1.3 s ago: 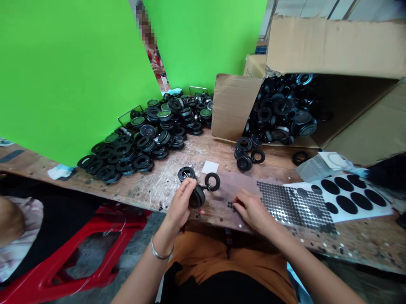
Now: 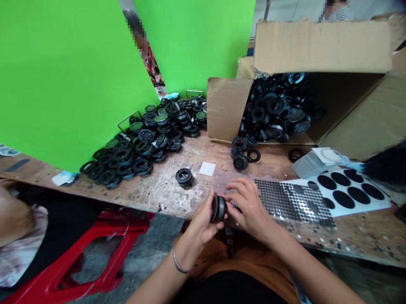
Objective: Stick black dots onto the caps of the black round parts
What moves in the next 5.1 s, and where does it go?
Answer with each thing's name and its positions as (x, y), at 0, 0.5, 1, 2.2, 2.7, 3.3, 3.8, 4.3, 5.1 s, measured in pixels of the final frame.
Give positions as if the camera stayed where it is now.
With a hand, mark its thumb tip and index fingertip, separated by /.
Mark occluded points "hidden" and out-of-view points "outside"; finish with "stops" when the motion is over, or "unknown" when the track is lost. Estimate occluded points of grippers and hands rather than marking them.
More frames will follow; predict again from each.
black round part with hinged ring: (221, 208) (209, 202) (201, 202) (211, 204) (215, 231) (207, 216) (174, 197) (172, 193) (172, 193)
black round part with hinged ring: (243, 161) (243, 161) (243, 161) (243, 161) (243, 161) (243, 161) (241, 161) (226, 186) (209, 199)
right hand: (230, 202)/(224, 200) (236, 196)/(234, 197) (229, 200)/(228, 203) (238, 204)/(229, 198) (209, 198)/(198, 195) (216, 185)/(209, 183) (238, 163)/(244, 157) (233, 196)/(234, 181) (237, 205)/(231, 204)

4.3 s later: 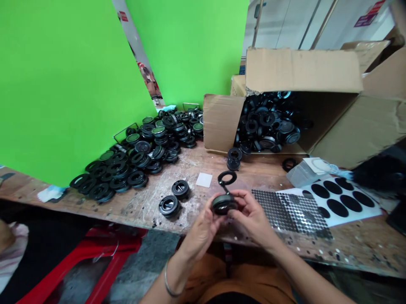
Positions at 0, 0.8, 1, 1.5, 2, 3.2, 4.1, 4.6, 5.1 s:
black round part with hinged ring: (224, 199) (207, 213) (207, 213) (208, 220) (206, 220) (210, 220) (215, 212) (199, 214) (202, 217)
left hand: (208, 207)/(217, 198) (190, 194)/(202, 206) (191, 193)/(202, 208) (195, 201)/(208, 217) (192, 197)/(206, 215) (195, 197)/(209, 217) (221, 208)/(221, 201) (192, 201)/(197, 204) (193, 198)/(203, 208)
right hand: (231, 210)/(232, 193) (236, 218)/(230, 217) (236, 220)/(231, 221) (224, 223)/(220, 228) (222, 237)/(211, 228) (235, 219)/(232, 222) (236, 209)/(230, 211) (229, 230)/(228, 237) (228, 231)/(225, 236)

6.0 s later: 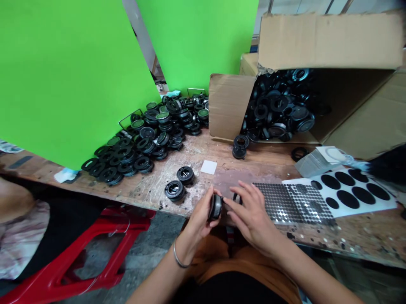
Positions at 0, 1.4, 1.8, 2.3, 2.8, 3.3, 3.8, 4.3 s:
black round part with hinged ring: (219, 205) (214, 198) (208, 196) (214, 200) (217, 202) (218, 201) (219, 202) (214, 196)
left hand: (212, 185)/(218, 194) (201, 182)/(208, 191) (195, 181)/(203, 188) (202, 184)/(211, 193) (207, 184)/(214, 195) (208, 184)/(215, 194) (210, 184)/(217, 194) (204, 181)/(209, 191)
right hand: (236, 210)/(228, 200) (233, 203)/(229, 205) (232, 206)/(231, 208) (233, 195)/(231, 198) (233, 196)/(230, 198) (235, 195)/(233, 198) (232, 196)/(233, 198) (235, 205)/(225, 196)

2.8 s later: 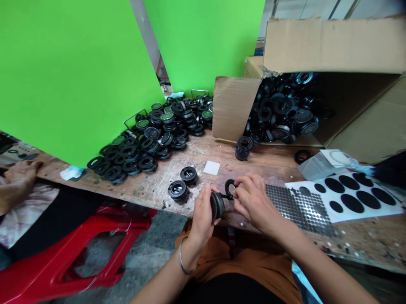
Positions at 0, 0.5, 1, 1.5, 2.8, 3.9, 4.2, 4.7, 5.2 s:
black round part with hinged ring: (220, 202) (221, 202) (222, 202) (217, 196) (205, 215) (195, 162) stops
black round part with hinged ring: (243, 149) (243, 149) (243, 149) (243, 149) (243, 149) (243, 149) (243, 149) (239, 149) (225, 187)
left hand: (211, 184)/(218, 195) (212, 184)/(219, 194) (214, 184)/(220, 194) (208, 181)/(213, 191) (195, 184)/(210, 193) (218, 199)/(218, 184) (218, 198)/(218, 184) (218, 197)/(217, 184) (221, 178)/(227, 176)
right hand: (237, 197)/(234, 198) (238, 195)/(236, 198) (236, 197)/(236, 198) (239, 206)/(228, 196) (200, 202)/(187, 199) (212, 174)/(209, 169) (233, 167)/(231, 168) (242, 149)/(240, 147) (255, 191)/(254, 186)

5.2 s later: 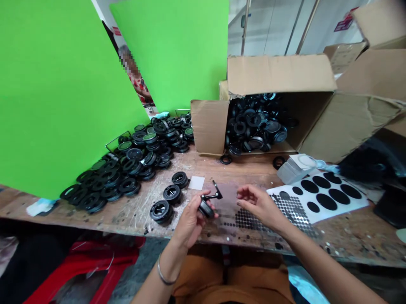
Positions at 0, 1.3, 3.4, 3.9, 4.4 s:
black round part with hinged ring: (209, 203) (204, 229) (209, 223) (211, 213) (209, 218)
left hand: (202, 194)/(209, 191) (195, 204)/(205, 214) (200, 204)/(204, 213) (205, 210)/(201, 204) unknown
right hand: (237, 203)/(235, 197) (233, 220)/(233, 225) (224, 222)/(220, 226) (221, 216)/(221, 216) (229, 229)/(221, 219)

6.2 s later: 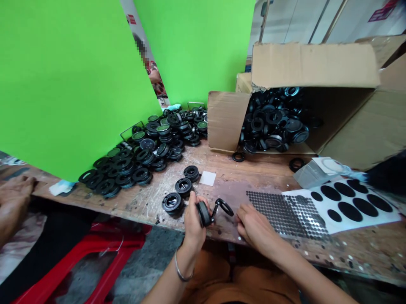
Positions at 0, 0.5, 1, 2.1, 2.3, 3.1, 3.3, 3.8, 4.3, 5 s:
black round part with hinged ring: (209, 213) (222, 218) (217, 219) (222, 221) (227, 223) (223, 222) (214, 225) (199, 199) (198, 193) (198, 184)
right hand: (244, 222)/(239, 225) (236, 224)/(231, 227) (236, 243)/(224, 229) (246, 217)/(244, 220) (242, 216)/(242, 218) (247, 212)/(238, 203) (227, 207)/(217, 209) (194, 189)/(198, 187) (195, 188)/(198, 180) (193, 188)/(196, 176)

